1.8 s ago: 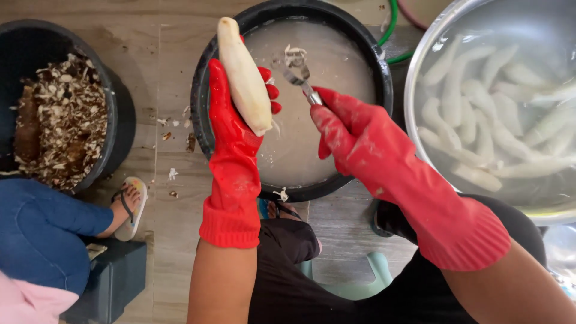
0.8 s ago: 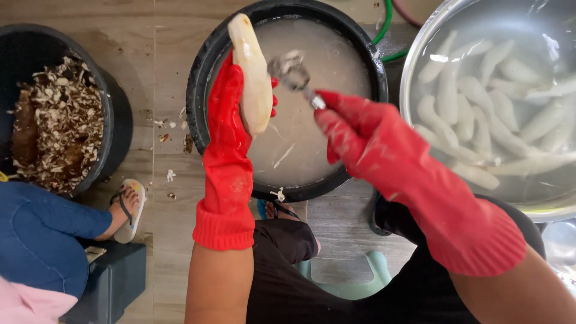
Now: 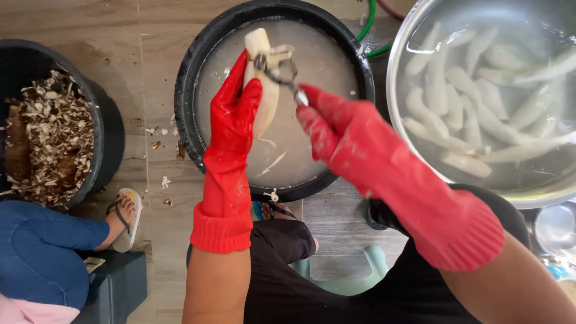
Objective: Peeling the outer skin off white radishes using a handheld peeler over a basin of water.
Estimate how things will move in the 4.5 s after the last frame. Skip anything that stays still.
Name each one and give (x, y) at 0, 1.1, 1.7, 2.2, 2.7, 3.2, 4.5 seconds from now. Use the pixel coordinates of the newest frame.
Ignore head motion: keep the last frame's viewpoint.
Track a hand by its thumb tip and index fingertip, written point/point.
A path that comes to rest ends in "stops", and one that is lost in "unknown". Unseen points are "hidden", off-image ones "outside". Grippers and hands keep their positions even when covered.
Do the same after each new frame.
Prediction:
long white radish: (263, 84) (251, 80) (226, 76) (213, 81) (236, 77) (213, 78) (236, 78)
metal handheld peeler: (290, 84) (278, 89) (266, 103) (258, 109) (269, 83) (268, 93) (270, 90)
left hand: (256, 85)/(245, 55) (233, 80)/(239, 63) (221, 94)/(241, 86) (185, 78)/(210, 61) (212, 73)/(223, 55) (187, 74)/(199, 54) (231, 81)/(237, 65)
right hand: (307, 114)/(304, 89) (293, 122)/(290, 95) (280, 137)/(279, 106) (275, 141)/(271, 113) (283, 116)/(278, 87) (283, 127)/(276, 96) (288, 117)/(282, 95)

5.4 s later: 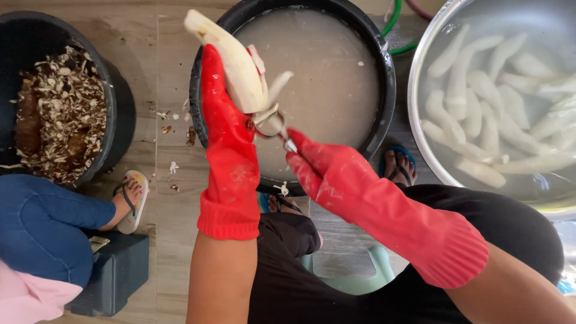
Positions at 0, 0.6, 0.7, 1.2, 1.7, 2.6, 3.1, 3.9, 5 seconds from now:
long white radish: (236, 61) (245, 61) (261, 63) (223, 60) (227, 59) (275, 76) (290, 82) (285, 77) (290, 72)
metal handheld peeler: (281, 133) (302, 72) (297, 67) (278, 134) (280, 130) (314, 82) (319, 56) (312, 80) (316, 65)
left hand: (213, 53)/(227, 41) (221, 55)/(250, 44) (239, 56)/(267, 49) (201, 53)/(236, 55) (203, 54)/(239, 51) (259, 62)/(276, 48) (277, 73)/(283, 47) (270, 62)/(270, 41) (272, 61)/(271, 36)
right hand: (298, 156)/(294, 128) (315, 103)/(308, 78) (312, 96)/(303, 73) (298, 158)/(291, 132) (296, 153)/(295, 123) (330, 112)/(326, 90) (334, 89)/(329, 65) (324, 109)/(322, 84) (330, 103)/(328, 74)

